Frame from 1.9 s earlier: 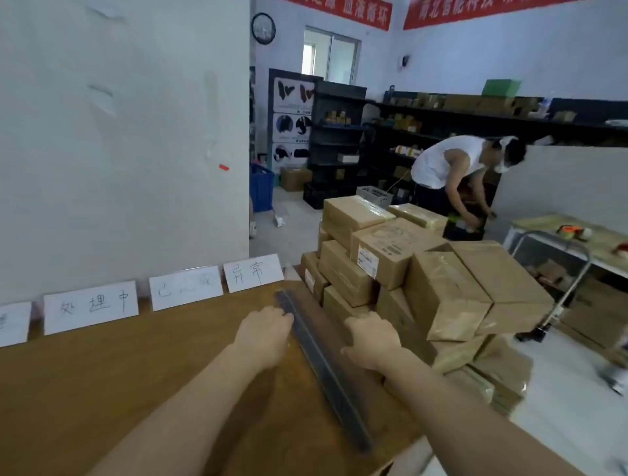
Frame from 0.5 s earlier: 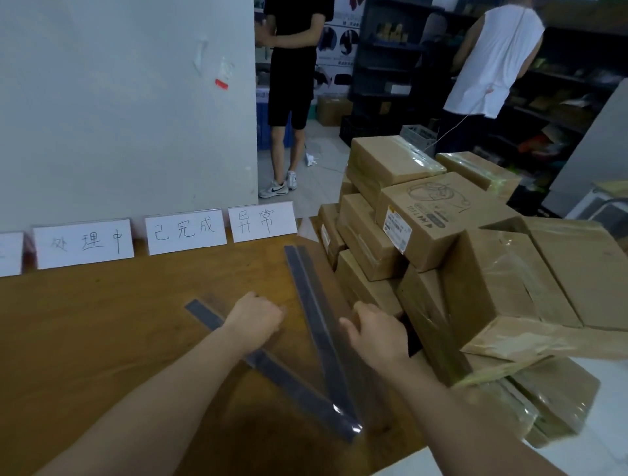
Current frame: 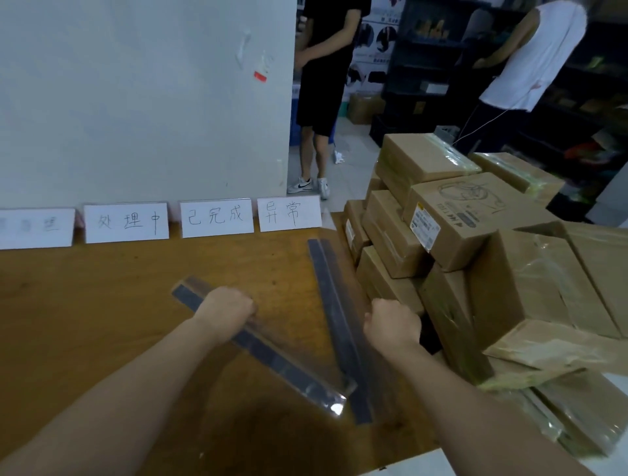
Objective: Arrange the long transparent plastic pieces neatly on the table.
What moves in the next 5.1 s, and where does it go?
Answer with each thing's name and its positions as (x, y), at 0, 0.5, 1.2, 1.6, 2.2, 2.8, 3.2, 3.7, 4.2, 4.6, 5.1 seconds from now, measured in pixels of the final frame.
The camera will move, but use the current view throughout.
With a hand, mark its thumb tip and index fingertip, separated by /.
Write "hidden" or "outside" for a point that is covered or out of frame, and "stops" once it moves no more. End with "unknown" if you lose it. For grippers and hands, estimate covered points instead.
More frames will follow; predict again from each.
long transparent plastic divider with dark strip: (263, 343) (167, 385) outside outside outside outside outside outside outside outside outside
long transparent plastic divider with dark strip: (345, 326) (314, 325) (209, 361) (138, 365) (92, 346) (35, 351) (10, 358) (13, 354) stops
left hand: (239, 313)/(247, 313) (144, 351)/(159, 348) (32, 433)/(18, 450) outside outside outside outside outside outside outside outside
right hand: (370, 312)/(373, 317) (329, 311)/(333, 323) (203, 361)/(205, 377) (127, 371)/(127, 386) (68, 340)/(74, 345) outside outside outside outside outside outside

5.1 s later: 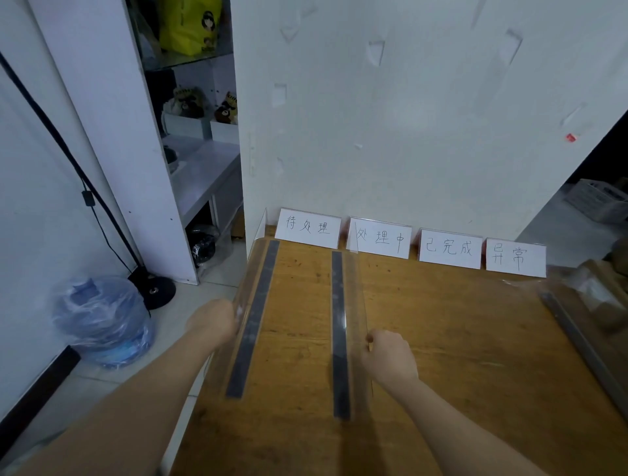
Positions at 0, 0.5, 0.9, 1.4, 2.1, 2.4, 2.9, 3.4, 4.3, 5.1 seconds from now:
long transparent plastic divider with dark strip: (247, 314) (248, 314) (248, 314) (247, 313) (248, 313) (272, 281) stops
left hand: (233, 310)/(227, 325) (236, 312)/(225, 324) (226, 313)/(227, 318) (231, 309)/(228, 311) (235, 315)/(226, 316) (250, 297)/(244, 284) (327, 259)/(329, 247) (468, 287)/(468, 275) outside outside
right hand: (363, 344)/(363, 341) (356, 343)/(358, 343) (356, 344)/(358, 341) (353, 342)/(355, 341) (357, 333)/(364, 331) (362, 318)/(369, 307) (427, 307)/(435, 285) (596, 358)/(606, 327) outside outside

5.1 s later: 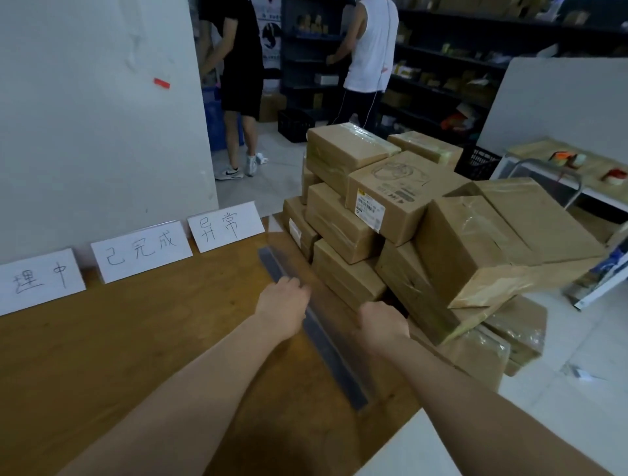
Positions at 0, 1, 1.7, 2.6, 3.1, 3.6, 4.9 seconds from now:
long transparent plastic divider with dark strip: (312, 326) (261, 351) (227, 378) (192, 449) outside outside (84, 411)
long transparent plastic divider with dark strip: hidden (320, 320) (322, 320) (292, 354) (261, 366) (219, 365) (220, 347)
left hand: (303, 309)/(306, 288) (237, 320)/(242, 308) (186, 347)/(199, 336) (158, 433)/(165, 411) outside outside (39, 441)/(46, 440)
right hand: (362, 326)/(363, 329) (344, 312)/(356, 310) (341, 292)/(346, 305) (306, 321)/(312, 334) (269, 350)/(277, 357) (231, 350)/(236, 358) (248, 340)/(252, 349)

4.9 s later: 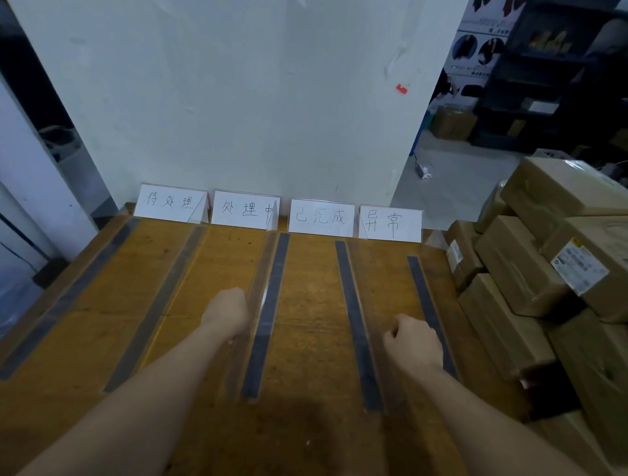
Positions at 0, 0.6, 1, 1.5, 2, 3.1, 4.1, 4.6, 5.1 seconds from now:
long transparent plastic divider with dark strip: (262, 310) (266, 310) (266, 310) (265, 311) (265, 311) (265, 310) (276, 311) stops
left hand: (237, 313)/(239, 315) (243, 316)/(246, 314) (243, 316)/(243, 318) (238, 314)/(243, 316) (247, 317)/(245, 318) (244, 315)/(243, 310) (306, 281)/(313, 256) (374, 288)/(384, 270) (408, 328)/(404, 312)
right hand: (388, 329)/(391, 338) (385, 327)/(387, 334) (385, 328)/(388, 336) (387, 328)/(389, 335) (388, 327)/(392, 335) (389, 326)/(393, 339) (405, 311)/(414, 311) (469, 333)/(479, 336) (502, 366)/(510, 366)

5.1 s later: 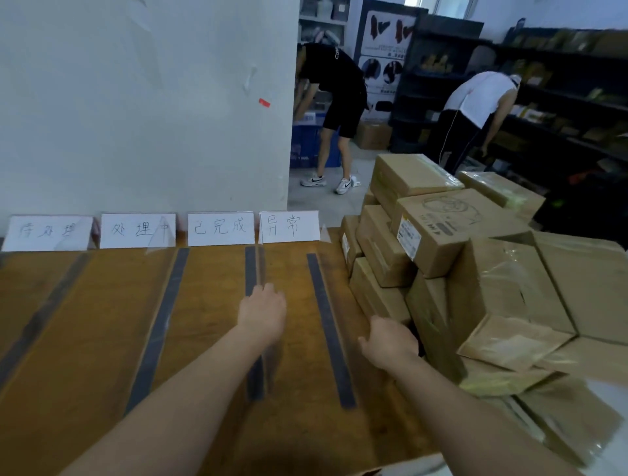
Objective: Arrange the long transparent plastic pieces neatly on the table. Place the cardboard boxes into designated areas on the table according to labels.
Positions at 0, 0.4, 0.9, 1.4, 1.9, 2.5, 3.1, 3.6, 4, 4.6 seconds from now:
long transparent plastic divider with dark strip: (256, 319) (259, 319) (257, 318) (256, 318) (255, 319) (254, 318) (250, 273) stops
long transparent plastic divider with dark strip: (337, 324) (343, 324) (344, 313) (343, 307) (342, 307) (344, 306) (348, 318) stops
small cardboard box with green note: (510, 299) (510, 299) (510, 299) (510, 299) (510, 299) (510, 299) (510, 299) (510, 299) (510, 299) (476, 301)
left hand: (279, 314)/(278, 300) (267, 325)/(269, 316) (265, 322)/(267, 311) (269, 325)/(272, 319) (266, 323)/(269, 314) (268, 323)/(270, 319) (277, 314)/(276, 306) (345, 235)/(342, 221) (435, 240)/(435, 222) (584, 321)/(480, 254)
right hand: (359, 332)/(369, 330) (374, 337)/(374, 342) (370, 323)/(371, 327) (367, 319)/(368, 323) (372, 318)/(372, 319) (373, 316)/(373, 320) (367, 306)/(370, 297) (394, 244)/(399, 227) (506, 236)/(508, 217) (555, 283)/(531, 263)

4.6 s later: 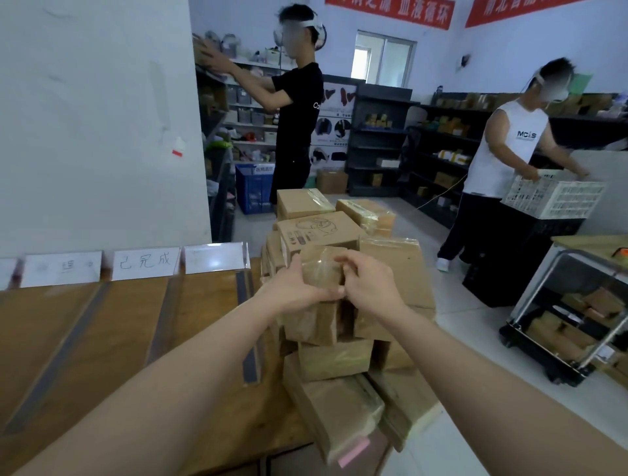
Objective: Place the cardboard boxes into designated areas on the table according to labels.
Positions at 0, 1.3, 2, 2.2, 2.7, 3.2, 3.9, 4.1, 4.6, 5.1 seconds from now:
small cardboard box with green note: (316, 292) (183, 281) (48, 313) outside outside outside (16, 278) (20, 281) (22, 283) (10, 277)
left hand: (349, 288)/(310, 254) (157, 255)/(189, 276) (3, 298)/(54, 310) outside outside outside outside outside (2, 292)/(7, 293) outside
right hand: (343, 266)/(333, 255) (213, 258)/(224, 247) (78, 307)/(75, 290) (10, 312)/(31, 299) outside outside (30, 281)/(37, 276) (33, 287)/(38, 283) (32, 287)/(42, 282) (15, 263)/(30, 253)

